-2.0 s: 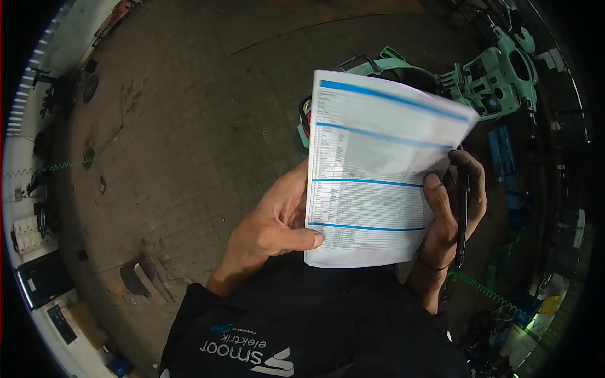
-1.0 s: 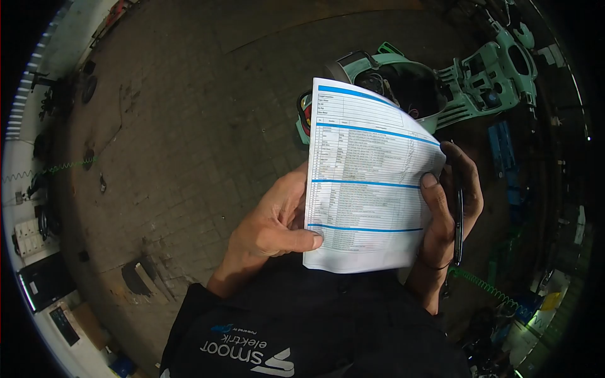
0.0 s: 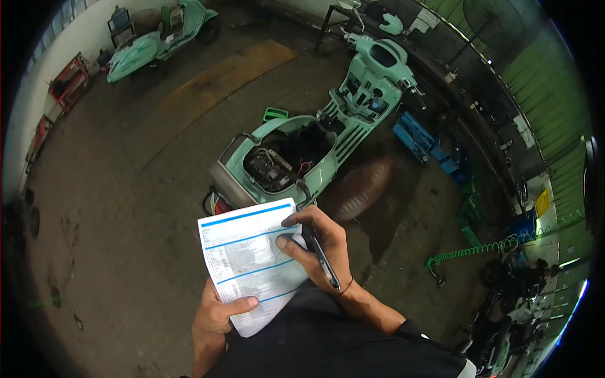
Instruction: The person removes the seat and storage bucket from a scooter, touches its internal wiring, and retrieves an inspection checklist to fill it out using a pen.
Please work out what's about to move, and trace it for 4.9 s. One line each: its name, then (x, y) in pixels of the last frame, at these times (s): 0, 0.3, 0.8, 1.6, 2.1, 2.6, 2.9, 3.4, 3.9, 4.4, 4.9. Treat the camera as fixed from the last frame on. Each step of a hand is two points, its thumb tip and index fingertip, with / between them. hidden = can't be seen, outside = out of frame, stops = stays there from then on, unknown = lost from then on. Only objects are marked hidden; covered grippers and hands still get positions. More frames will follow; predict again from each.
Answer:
white inspection checklist with blue stripes: (253, 265) (268, 252) (285, 238) (306, 201) (312, 213) (330, 139) (337, 126) (346, 117) (331, 128) (302, 139) (291, 148)
black pen: (322, 259) (353, 251) (412, 216) (380, 254) (341, 212) (352, 137) (364, 117) (378, 109) (368, 110) (350, 118) (340, 130)
left hand: (257, 301)/(250, 254) (269, 287)/(264, 246) (280, 265)/(268, 229) (314, 229)/(297, 211) (309, 226)/(302, 205) (333, 142)/(321, 136) (340, 126)/(328, 127) (350, 115)/(337, 116) (335, 128)/(323, 129) (302, 146)/(292, 141) (288, 161)/(281, 151)
right hand: (281, 242)/(286, 225) (329, 213)/(328, 200) (376, 214)/(362, 197) (354, 241)/(343, 226) (331, 202)/(332, 188) (345, 134)/(343, 123) (357, 113)/(355, 106) (370, 102)/(367, 99) (355, 107)/(353, 105) (328, 129)/(328, 119) (318, 142)/(318, 130)

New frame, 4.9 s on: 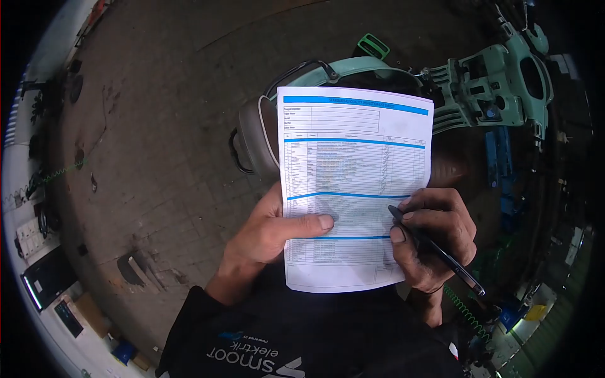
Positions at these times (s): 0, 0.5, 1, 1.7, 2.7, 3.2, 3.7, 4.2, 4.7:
white inspection checklist with blue stripes: (352, 189) (341, 199) (346, 196) (347, 197) (350, 195) (352, 191) (353, 195) (355, 199) (357, 201)
black pen: (437, 250) (431, 269) (435, 269) (436, 268) (442, 267) (443, 262) (447, 265) (449, 269) (450, 274)
left hand: (328, 224)/(336, 174) (309, 232)/(325, 179) (311, 235)/(331, 179) (312, 235)/(331, 179) (314, 231)/(330, 173) (318, 228)/(330, 170) (317, 230)/(333, 174) (319, 233)/(336, 175) (320, 236)/(340, 178)
right hand: (393, 229)/(408, 216) (388, 236)/(406, 229) (394, 233)/(416, 228) (397, 232)/(417, 227) (405, 228)/(423, 226) (409, 225)/(426, 221) (414, 226)/(431, 223) (414, 232)/(432, 231) (415, 236)/(434, 234)

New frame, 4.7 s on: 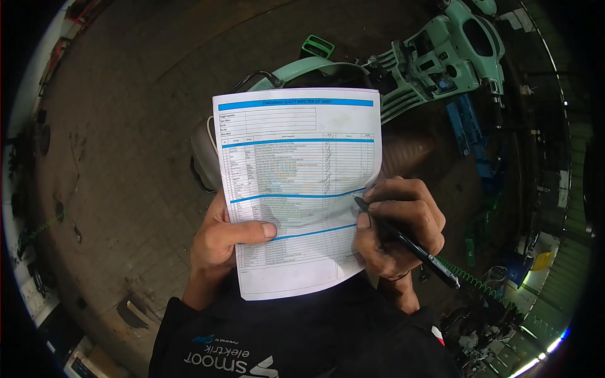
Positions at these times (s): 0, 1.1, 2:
black pen: (407, 243) (388, 247) (380, 244)
right hand: (360, 213)/(376, 206) (341, 227)/(355, 210) (338, 218)/(349, 207)

